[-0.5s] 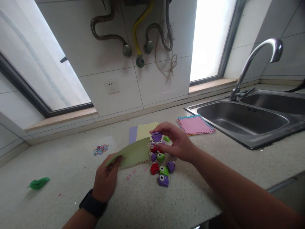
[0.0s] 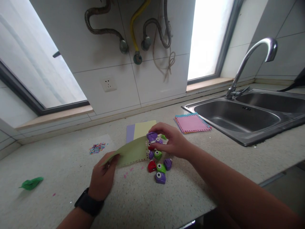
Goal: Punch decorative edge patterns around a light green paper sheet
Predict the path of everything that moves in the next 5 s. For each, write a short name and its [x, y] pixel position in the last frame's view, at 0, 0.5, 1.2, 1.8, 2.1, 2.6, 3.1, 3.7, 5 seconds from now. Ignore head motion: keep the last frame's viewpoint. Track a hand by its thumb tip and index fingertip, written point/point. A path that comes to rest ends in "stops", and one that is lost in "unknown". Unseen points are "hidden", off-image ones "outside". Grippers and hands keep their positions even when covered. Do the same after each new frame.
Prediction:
light green paper sheet: [130, 153] [128, 157] [129, 159] stops
purple craft punch: [152, 137] [152, 138] [152, 140] [150, 142] stops
right hand: [152, 146]/[150, 133] [152, 141]/[150, 138] [150, 138]/[156, 144] [148, 141]/[156, 143] [147, 142]/[154, 144] [148, 142]/[154, 144] [147, 141]/[154, 145] stops

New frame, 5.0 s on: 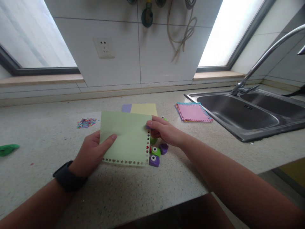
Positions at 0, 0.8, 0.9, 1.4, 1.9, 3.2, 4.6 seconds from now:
light green paper sheet: [125, 139] [125, 138] [125, 138] [125, 138] [125, 138] [123, 152] [115, 136]
left hand: [117, 136]/[117, 135] [117, 136]/[117, 133] [117, 136]/[117, 134] [116, 136]/[117, 134] [116, 136]/[117, 133] [115, 145]/[121, 139] [107, 132]/[112, 125]
right hand: [146, 123]/[151, 127] [146, 123]/[149, 128] [146, 123]/[149, 127] [145, 123]/[146, 126] [146, 123]/[144, 125] [147, 130]/[147, 125] [152, 134]/[152, 132]

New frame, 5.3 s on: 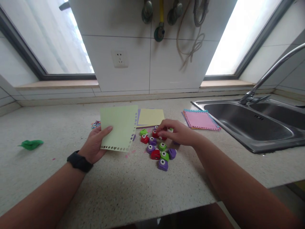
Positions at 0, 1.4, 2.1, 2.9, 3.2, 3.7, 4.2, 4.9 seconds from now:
light green paper sheet: [118, 128] [130, 136] [131, 135] [132, 137] [132, 141] stops
green craft punch: [143, 133] [165, 114] [164, 120] [161, 123] [160, 127] [157, 130] [155, 131] [154, 131]
left hand: [114, 128]/[116, 123] [121, 134]/[125, 128] [124, 133]/[124, 129] [125, 135]/[125, 132] stops
right hand: [158, 134]/[156, 134] [164, 120]/[166, 111] [164, 129]/[164, 117] [161, 129]/[158, 119] [160, 128]/[159, 128] [157, 129]/[158, 134] [153, 129]/[159, 137] [153, 130]/[160, 136]

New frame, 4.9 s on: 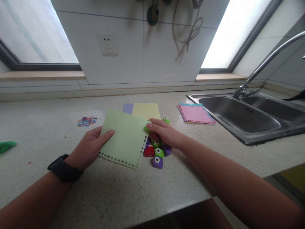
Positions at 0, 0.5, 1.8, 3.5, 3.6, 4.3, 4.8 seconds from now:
light green paper sheet: [124, 138] [124, 138] [124, 137] [124, 148] [125, 150] [122, 128] [114, 122]
green craft punch: [148, 127] [148, 126] [146, 127] [154, 133] [153, 135] [154, 136] [155, 137]
right hand: [146, 125]/[154, 132] [147, 125]/[154, 132] [144, 125]/[152, 132] [151, 137]/[152, 136] [149, 131]/[151, 135] [146, 127]/[147, 128] [158, 122]/[157, 122]

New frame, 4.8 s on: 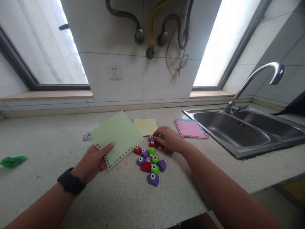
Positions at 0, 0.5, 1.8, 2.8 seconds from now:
light green paper sheet: [116, 137] [112, 133] [108, 134] [107, 137]
red craft punch: [137, 150] [137, 149] [155, 128] [151, 133]
left hand: [115, 146]/[116, 142] [112, 142]/[113, 136] [115, 145]/[113, 140] [115, 144]/[113, 140]
right hand: [155, 138]/[154, 137] [136, 148]/[141, 145] [148, 131]/[150, 128] [145, 142]/[148, 130]

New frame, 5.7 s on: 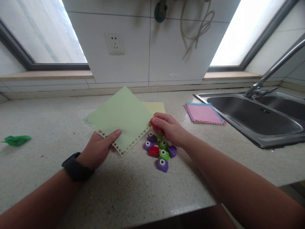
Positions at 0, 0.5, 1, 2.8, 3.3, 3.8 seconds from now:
red craft punch: [154, 122] [154, 122] [154, 122] [153, 122] [158, 117] [160, 116]
right hand: [151, 119]/[157, 127] [151, 119]/[157, 127] [151, 119]/[157, 127] [150, 119]/[155, 127] [157, 112]/[158, 121] [157, 121]/[158, 119]

